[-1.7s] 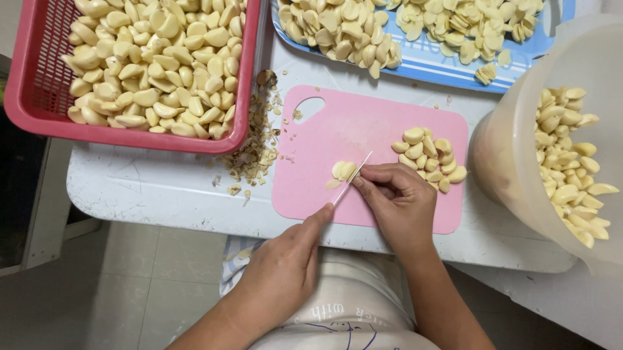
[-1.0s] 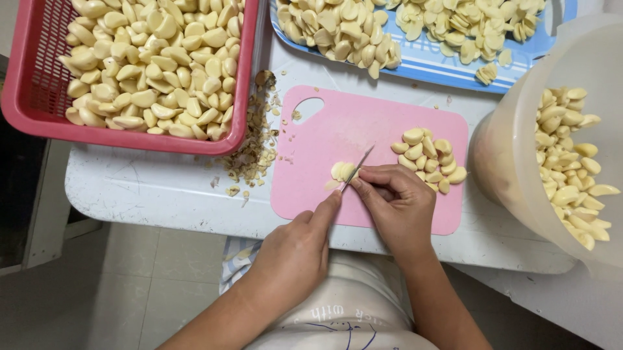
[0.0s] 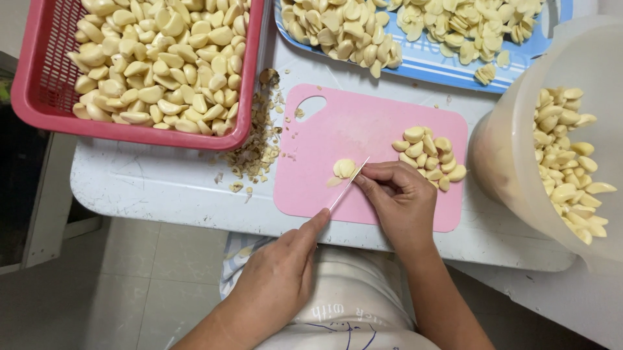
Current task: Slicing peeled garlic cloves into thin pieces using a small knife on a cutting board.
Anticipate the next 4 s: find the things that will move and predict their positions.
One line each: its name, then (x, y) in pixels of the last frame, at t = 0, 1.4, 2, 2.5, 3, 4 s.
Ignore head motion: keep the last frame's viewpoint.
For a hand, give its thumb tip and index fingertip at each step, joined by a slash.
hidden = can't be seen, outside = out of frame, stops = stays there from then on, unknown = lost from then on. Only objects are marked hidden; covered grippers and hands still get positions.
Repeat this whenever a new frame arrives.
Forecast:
small knife: (346, 189) (349, 179) (328, 195) (331, 202) (338, 201) (349, 190)
peeled garlic clove: (355, 175) (357, 171) (371, 64) hidden hidden hidden
peeled garlic clove: (400, 146) (400, 146) (400, 146) (400, 146) (388, 157) (363, 179)
left hand: (309, 252)/(325, 211) (315, 241)/(332, 198) (300, 226)/(320, 204) (300, 231)/(317, 205) (307, 235)/(322, 210) (318, 241)/(330, 211)
right hand: (357, 177)/(363, 173) (355, 177)/(362, 170) (370, 75)/(374, 60) (381, 37)/(385, 21) (401, 149)/(393, 141) (365, 186)/(371, 176)

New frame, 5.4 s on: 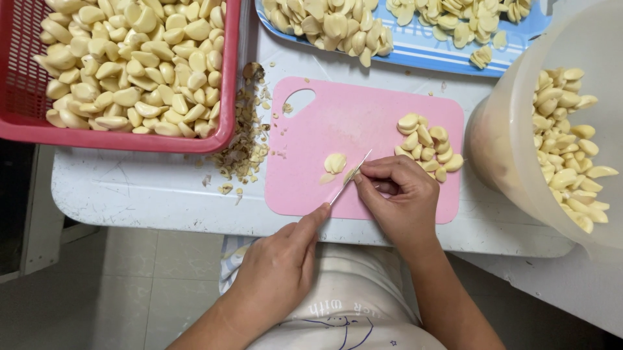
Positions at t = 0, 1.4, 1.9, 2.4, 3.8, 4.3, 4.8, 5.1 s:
left hand: (312, 242)/(326, 206) (308, 247)/(325, 209) (315, 235)/(329, 201) (310, 246)/(327, 209) (310, 244)/(326, 209) (303, 251)/(320, 213) (314, 237)/(331, 201) (307, 242)/(322, 210)

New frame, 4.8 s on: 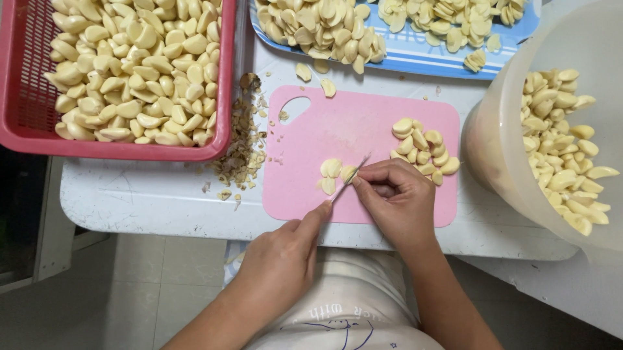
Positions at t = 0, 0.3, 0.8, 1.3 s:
small knife: (345, 185) (334, 195) (336, 201) (337, 196)
left hand: (311, 242)/(326, 205) (304, 246)/(317, 214) (299, 258)/(315, 221) (302, 252)/(319, 215)

